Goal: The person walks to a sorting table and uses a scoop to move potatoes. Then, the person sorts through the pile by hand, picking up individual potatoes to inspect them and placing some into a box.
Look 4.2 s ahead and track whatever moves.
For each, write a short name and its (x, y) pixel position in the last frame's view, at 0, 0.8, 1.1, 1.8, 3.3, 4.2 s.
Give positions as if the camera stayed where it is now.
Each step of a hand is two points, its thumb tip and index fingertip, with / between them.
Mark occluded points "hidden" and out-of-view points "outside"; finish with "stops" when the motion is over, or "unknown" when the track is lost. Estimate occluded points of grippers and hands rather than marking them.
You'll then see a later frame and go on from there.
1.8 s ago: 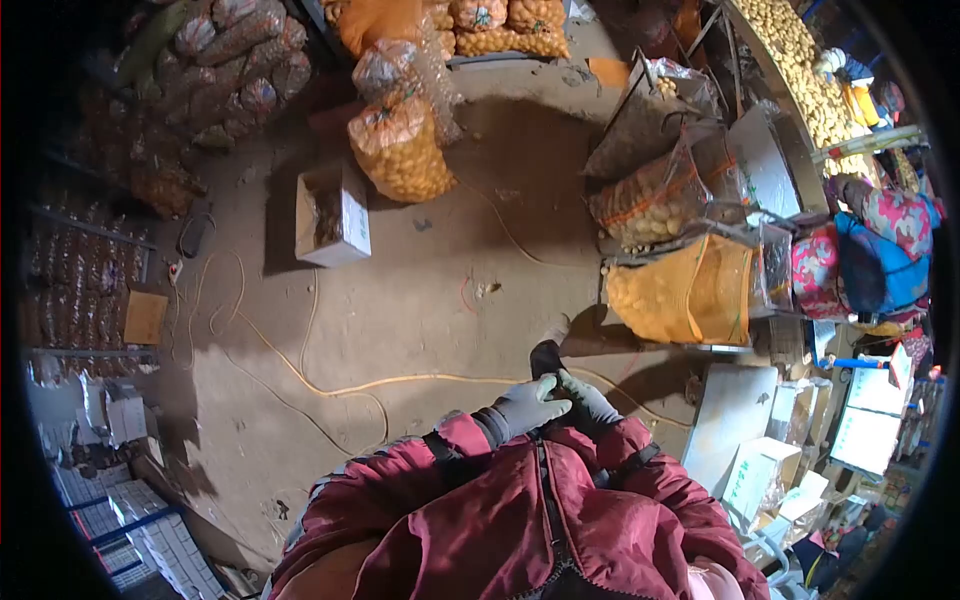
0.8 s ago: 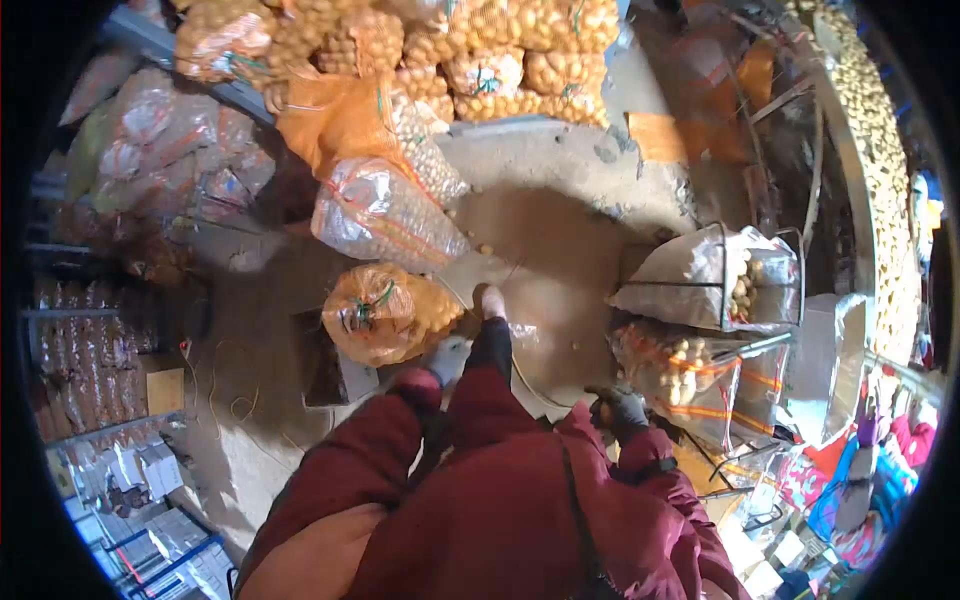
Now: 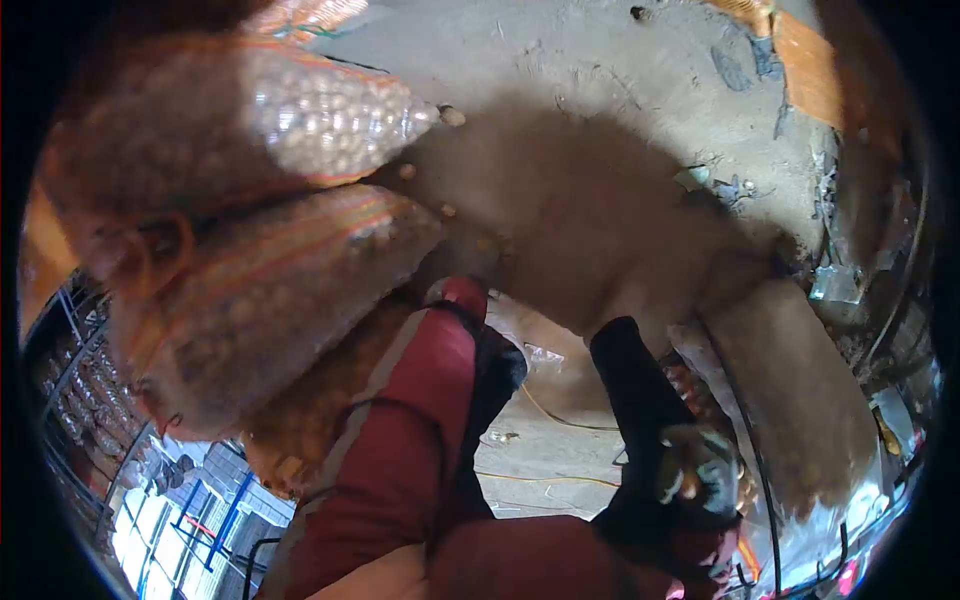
handful of small potatoes: (447, 187) (438, 112) (461, 130) hidden hidden hidden
small brownish potatoes: (687, 483) (732, 418) (736, 418) (788, 536) hidden hidden
left hand: (484, 283)/(474, 273) (454, 142)/(454, 135) (482, 135)/(489, 126) unknown
right hand: (716, 463)/(677, 438) (745, 389)/(709, 376) (750, 376)/(701, 372) (817, 516)/(823, 493) unknown

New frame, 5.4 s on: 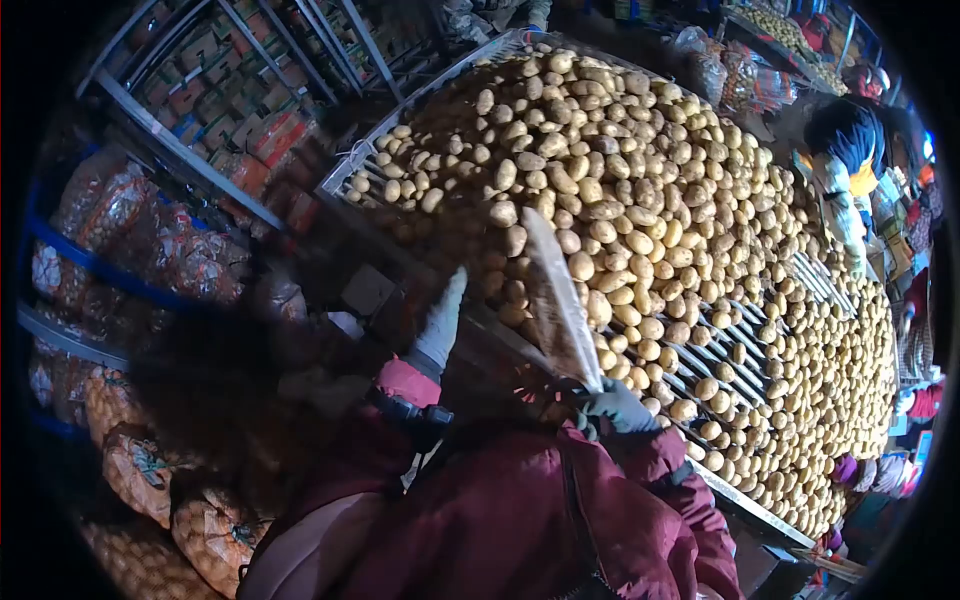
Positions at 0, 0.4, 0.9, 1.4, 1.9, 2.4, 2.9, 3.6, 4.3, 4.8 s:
white plastic scoop: (559, 303) (388, 214) (362, 173) (390, 193) (439, 245) (444, 258) (545, 264) (761, 322) (862, 369) (655, 295)
left hand: (459, 278)/(459, 265) (381, 223)/(359, 217) (375, 176)/(349, 157) (405, 214)/(382, 195) (456, 278)/(459, 272) (436, 231)/(452, 229) (527, 237)/(533, 231) (776, 308)/(773, 302) (885, 384)/(869, 330) (666, 305)/(622, 252)
right hand: (582, 407)/(571, 400) (420, 297)/(422, 299) (360, 244)/(368, 245) (396, 281)/(402, 277) (473, 335)/(467, 329) (489, 347)/(491, 346) (554, 350)/(562, 347) (730, 390)/(724, 388) (820, 415)/(816, 417) (623, 395)/(619, 389)

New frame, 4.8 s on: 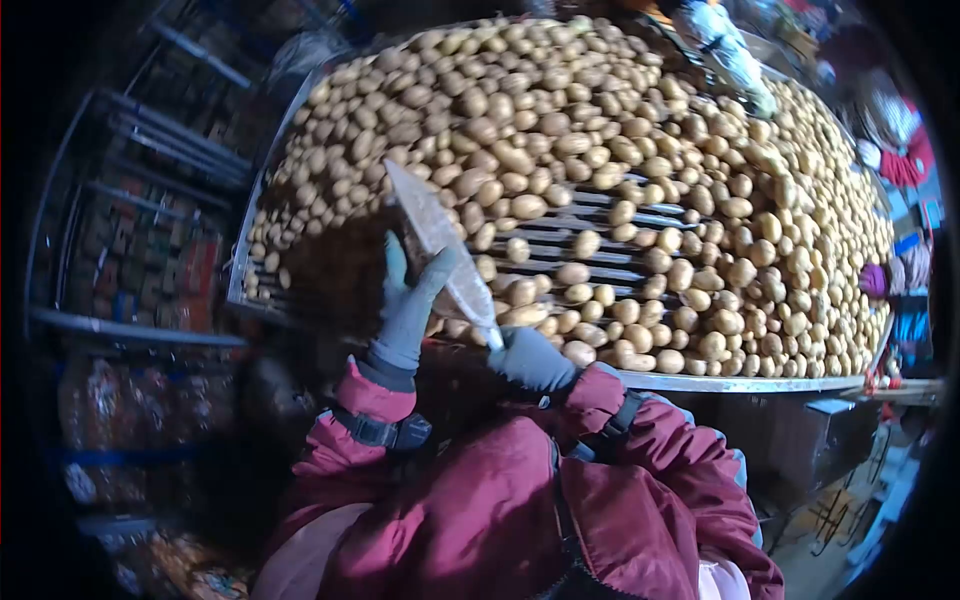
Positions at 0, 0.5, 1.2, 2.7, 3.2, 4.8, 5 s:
white plastic scoop: (441, 252) (316, 294) (286, 287) (632, 228) (325, 244) (362, 244) (402, 232)
left hand: (449, 257)/(403, 229) (309, 290)/(283, 279) (279, 275)/(259, 268) (649, 229)/(629, 212) (313, 253)/(305, 247) (359, 257)/(372, 252) (408, 234)/(422, 228)
right hand: (489, 354)/(491, 349) (375, 363)/(373, 360) (336, 353)/(341, 354) (610, 331)/(611, 336) (381, 335)/(390, 335) (419, 329)/(426, 326) (443, 320)/(452, 320)

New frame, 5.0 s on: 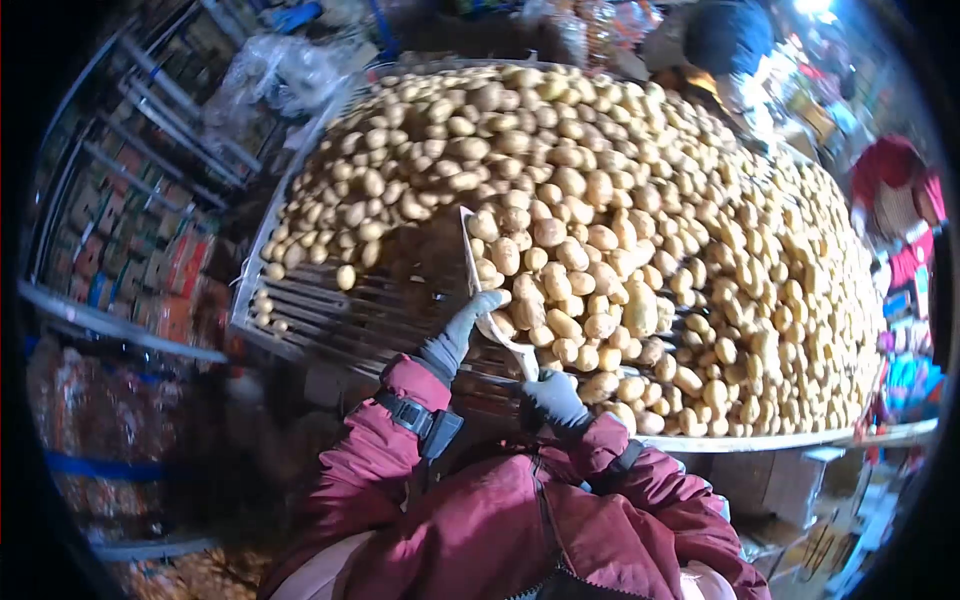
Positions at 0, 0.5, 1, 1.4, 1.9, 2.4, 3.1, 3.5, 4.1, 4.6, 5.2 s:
white plastic scoop: (483, 288) (731, 275) (482, 278) (267, 321) (286, 267) (366, 254) (544, 247) (689, 258) (695, 222) (302, 301) (324, 247)
left hand: (499, 293)/(505, 286) (724, 259)/(703, 260) (483, 282)/(488, 269) (274, 332)/(286, 324) (287, 276)/(294, 268) (386, 272)/(396, 267) (526, 255)/(530, 253) (693, 262)/(656, 254) (672, 239)/(637, 212) (312, 310)/(319, 303) (329, 253)/(341, 250)
right hand: (518, 386)/(524, 386) (685, 347)/(684, 352) (520, 375)/(528, 374) (335, 387)/(342, 386) (337, 338)/(343, 339) (415, 334)/(415, 337) (568, 336)/(564, 336) (636, 344)/(635, 345) (653, 345)/(656, 347) (377, 368)/(386, 366) (373, 318)/(383, 322)

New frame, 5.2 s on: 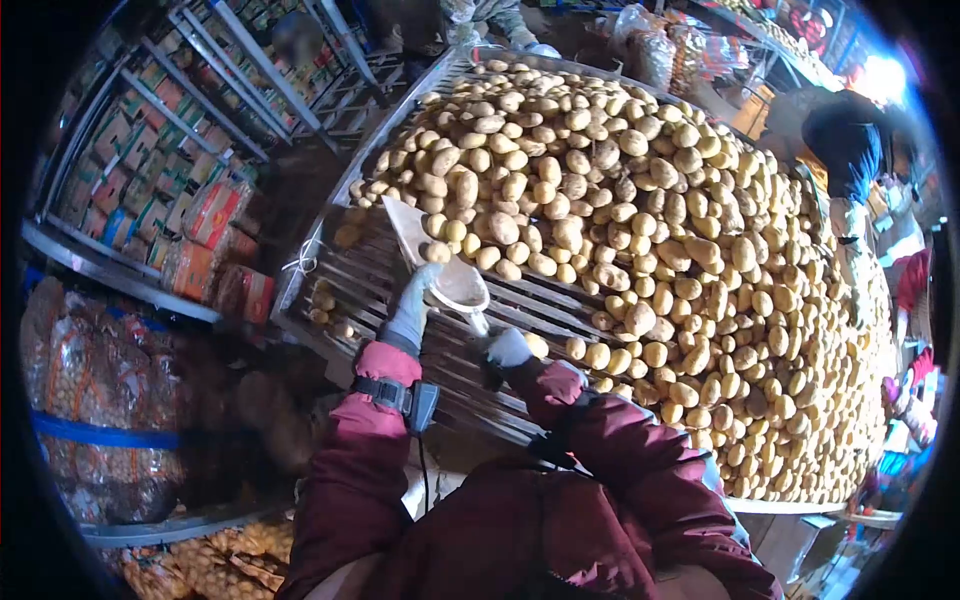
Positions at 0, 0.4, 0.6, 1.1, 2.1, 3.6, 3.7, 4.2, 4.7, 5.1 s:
white plastic scoop: (437, 261) (543, 267) (618, 289) (699, 303) (826, 307) (577, 364) stops
left hand: (431, 263)/(440, 259) (564, 273)/(571, 271) (634, 290)/(638, 290) (716, 314)/(710, 310) (812, 349)/(846, 337) (799, 402)/(817, 374) (829, 405)/(839, 373) (818, 400)/(842, 366) (818, 400)/(835, 372) (835, 367)/(844, 342)
right hand: (470, 346)/(477, 350) (566, 363)/(569, 363) (629, 377)/(628, 375) (699, 397)/(696, 394) (783, 415)/(780, 413) (807, 490)/(799, 498) (793, 494)/(785, 496) (810, 506)/(809, 496) (804, 502)/(810, 487) (809, 476)/(803, 470)

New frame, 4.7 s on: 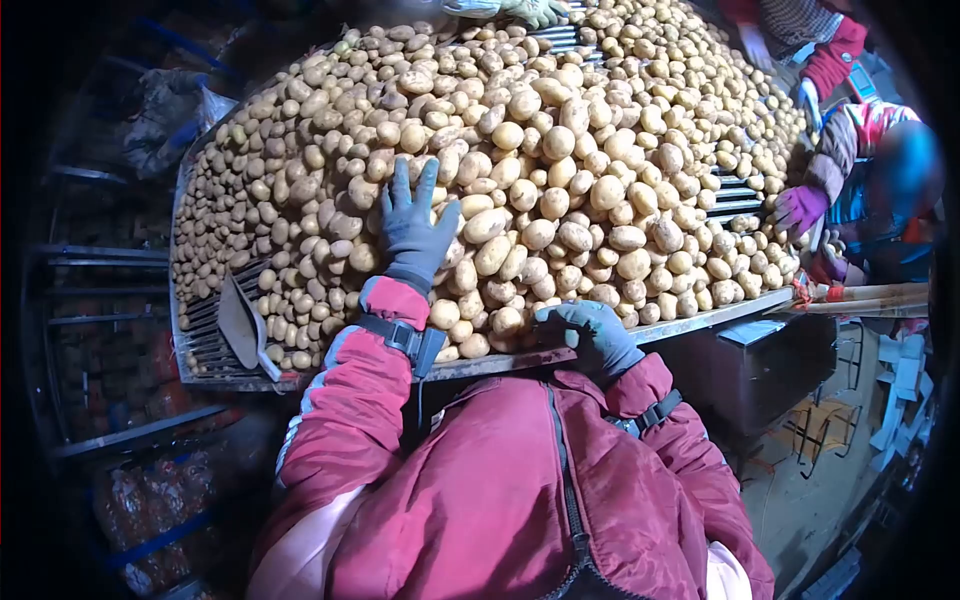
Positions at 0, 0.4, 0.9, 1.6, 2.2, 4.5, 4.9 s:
oval yellow potato: hidden hidden hidden (556, 217) (539, 205) hidden hidden
left hand: (453, 206)/(437, 163) (441, 156)/(424, 123) (621, 205)/(624, 176) (536, 198)/(562, 196) (543, 177)/(545, 182) (677, 218)/(665, 173) (732, 193)/(708, 157)
right hand: (557, 342)/(545, 317) (555, 299)/(545, 292) (663, 246)/(643, 255) (607, 146)/(587, 104) (594, 138)/(581, 118) (663, 281)/(658, 263) (706, 209)/(705, 196)

